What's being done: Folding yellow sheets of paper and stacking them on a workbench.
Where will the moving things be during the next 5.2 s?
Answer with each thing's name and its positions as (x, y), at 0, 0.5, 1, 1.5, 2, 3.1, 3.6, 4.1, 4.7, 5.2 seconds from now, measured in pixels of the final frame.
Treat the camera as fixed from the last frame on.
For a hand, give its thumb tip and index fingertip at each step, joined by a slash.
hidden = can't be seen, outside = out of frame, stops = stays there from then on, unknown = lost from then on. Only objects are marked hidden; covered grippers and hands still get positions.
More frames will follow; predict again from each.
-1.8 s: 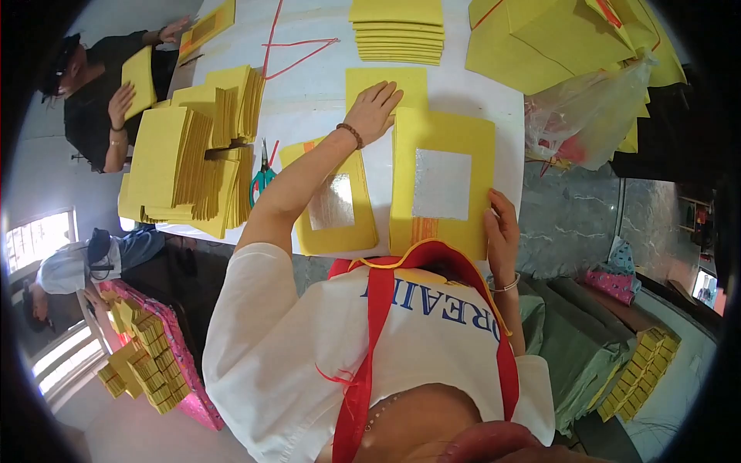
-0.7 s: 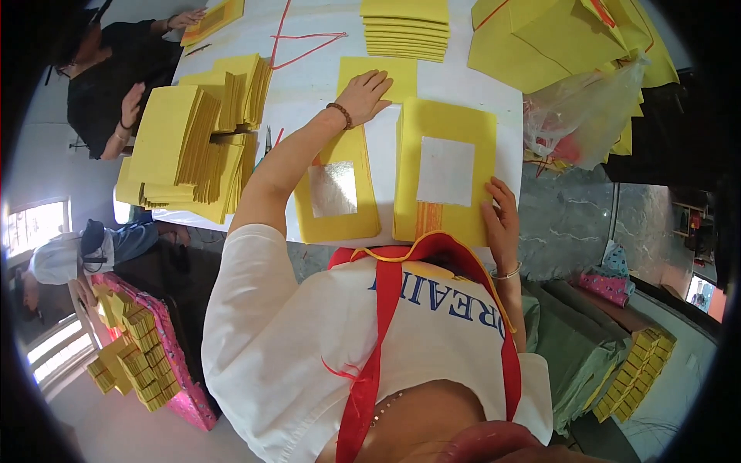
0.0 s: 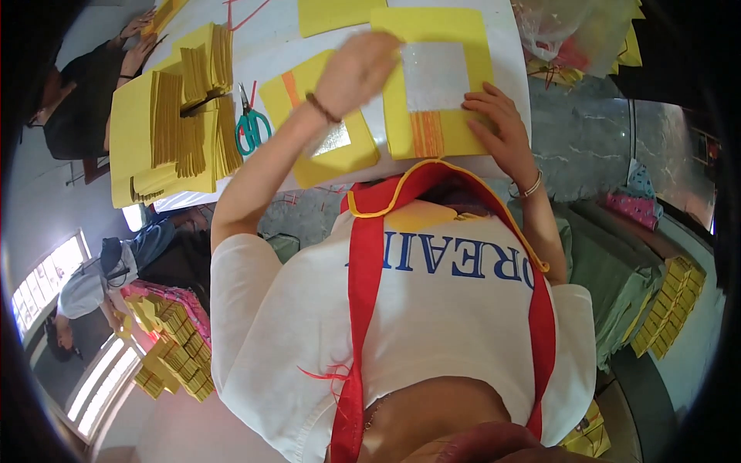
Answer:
yellow paper sheets with silver foil square: (435, 78) (435, 78) (433, 77) (436, 76) (443, 102) (434, 84) (434, 84) (436, 83) (435, 80) outside
left hand: (393, 63)/(400, 45) (422, 135)/(422, 125) (412, 114)/(413, 116) (416, 120)/(413, 116) (376, 121)/(415, 109) (393, 97)/(370, 57) (448, 146)/(463, 97) (445, 146)/(455, 103) (438, 113)/(451, 80) (327, 10)/outside
right hand: (472, 123)/(469, 104) (499, 105)/(474, 108) (477, 134)/(473, 100) (478, 125)/(473, 99) (489, 129)/(484, 110) (470, 96)/(475, 71) (471, 97)/(477, 72) (451, 161)/(451, 123) (517, 111)/(506, 83) (486, 123)/(486, 98)

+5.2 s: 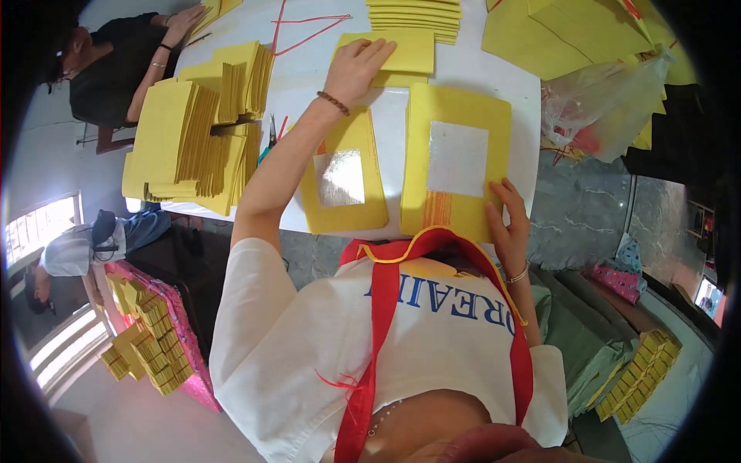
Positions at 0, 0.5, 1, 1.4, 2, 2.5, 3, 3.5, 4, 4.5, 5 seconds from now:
yellow paper sheets with silver foil square: (386, 53) (382, 61) (380, 62) (383, 69) stops
yellow paper sheets with silver foil square: (457, 159) (457, 159) (457, 159) (457, 159) (458, 160) (458, 158) (457, 157) (458, 155) (451, 201) (457, 177) (454, 175)
left hand: (372, 64)/(393, 43) (376, 81)/(393, 60) (377, 83)/(389, 57) (387, 98)/(396, 66) (422, 227)/(436, 207) (428, 196)/(425, 194) (426, 195)/(423, 197) (414, 194)/(435, 174) (405, 228)/(420, 212) (418, 176)/(418, 170) (409, 170)/(401, 142)
right hand: (491, 208)/(496, 186) (490, 207)/(495, 188) (488, 205)/(492, 188) (488, 201)/(491, 183) (517, 195)/(494, 186) (521, 192)/(493, 183) (520, 191)/(499, 173) (489, 198)/(497, 174) (480, 240)/(479, 222) (486, 197)/(498, 171) (483, 190)/(492, 167)

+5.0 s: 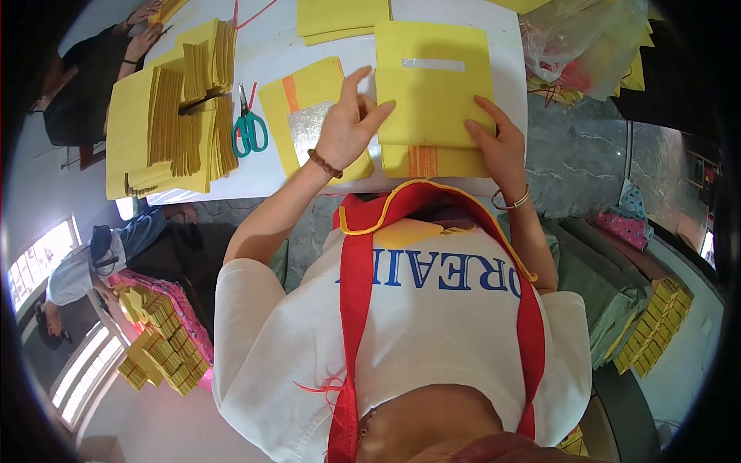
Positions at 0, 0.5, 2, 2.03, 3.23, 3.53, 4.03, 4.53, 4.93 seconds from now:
yellow paper sheets with silver foil square: (434, 108) (434, 109) (387, 4) outside (337, 6) (343, 24) stops
left hand: (385, 111)/(373, 83) (452, 152)/(464, 112) (364, 53)/(381, 24) (352, 39)/(368, 11) (345, 36)/(347, 4) (391, 107)/(404, 82) (409, 170)/(424, 139) (389, 156)/(420, 141) (391, 159)/(421, 141)
right hand: (470, 123)/(476, 99) (469, 121)/(475, 100) (475, 154)/(485, 118) (471, 155)/(479, 120) (457, 157)/(460, 130) (458, 153)/(461, 127) (492, 142)/(472, 126) (502, 140)/(482, 111) (494, 146)/(479, 116)

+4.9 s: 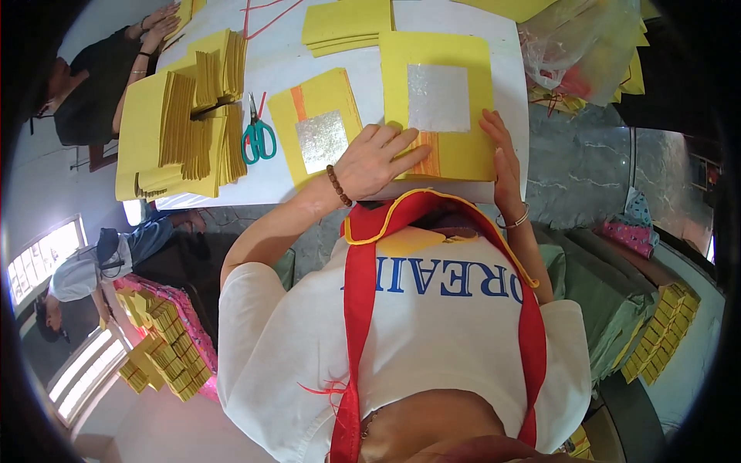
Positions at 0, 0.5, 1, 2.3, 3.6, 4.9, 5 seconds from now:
left hand: (396, 165)/(424, 147) (401, 170)/(422, 146) (375, 73)/(373, 65) (412, 178)/(425, 159) (415, 170)/(420, 159) stops
right hand: (495, 150)/(480, 122) (484, 149)/(471, 123) (508, 98)/(496, 76) (484, 167)/(474, 143) (507, 158)/(492, 138) (486, 165)/(493, 138) (479, 169)/(490, 140)

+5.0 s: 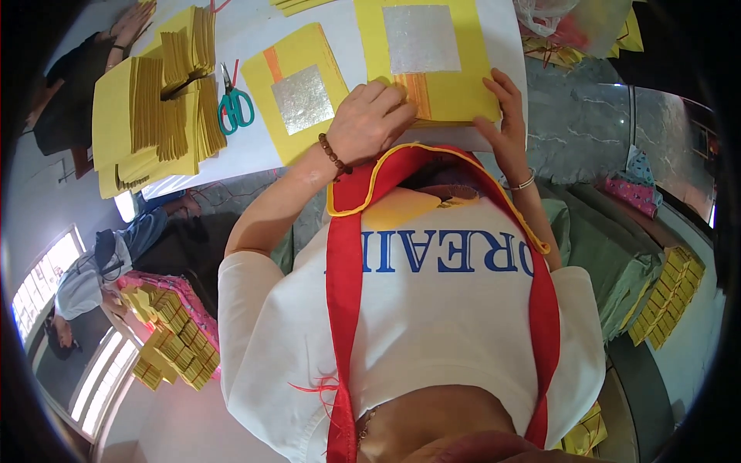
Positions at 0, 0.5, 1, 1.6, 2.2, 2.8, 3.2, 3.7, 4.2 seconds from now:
yellow paper sheets with silver foil square: (421, 41) (421, 41) (420, 38) (419, 39) (419, 37) (421, 29) (439, 29) (421, 20) (431, 25)
left hand: (404, 121)/(413, 107) (402, 122)/(419, 102) (401, 85)/(398, 77) (397, 79)/(396, 83) (396, 104)/(398, 57) (387, 73)/(391, 50) (389, 86)/(418, 67) (363, 21)/outside (361, 27)/outside
right hand: (474, 114)/(484, 82) (473, 100)/(477, 79) (484, 83)/(477, 65) (500, 81)/(483, 62) (474, 77)/(475, 58) (488, 64)/(507, 41) (476, 62)/(473, 43) (484, 74)/(481, 49) (493, 77)/(496, 51)

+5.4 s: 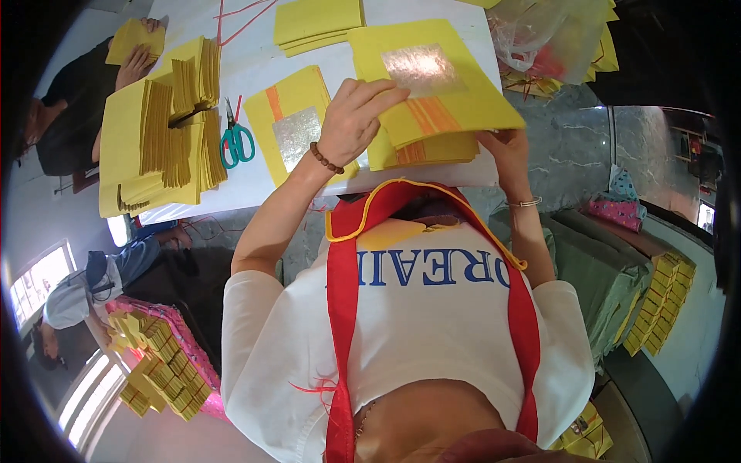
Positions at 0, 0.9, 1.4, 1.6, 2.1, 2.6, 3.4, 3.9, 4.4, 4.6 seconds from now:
yellow paper sheets with silver foil square: (424, 72) (419, 111) (422, 91) (418, 93) (415, 92) (415, 91) (415, 94) (416, 88) (315, 10) (322, 18)
left hand: (368, 112)/(402, 90) (376, 143)/(392, 130) (380, 114)/(368, 123) (378, 112)/(365, 93) (377, 106)/(364, 77) (433, 108)/(440, 77) (427, 126)/(432, 85) (422, 106)/(433, 80) (316, 20)/outside (324, 36)/(339, 13)
right hand: (478, 129)/(488, 100) (465, 142)/(458, 120) (458, 102)/(471, 71) (454, 102)/(462, 77) (453, 95)/(457, 78) (452, 96)/(456, 80) (433, 155)/(436, 117) (480, 106)/(475, 85) (455, 127)/(453, 106) (452, 131)/(451, 111)

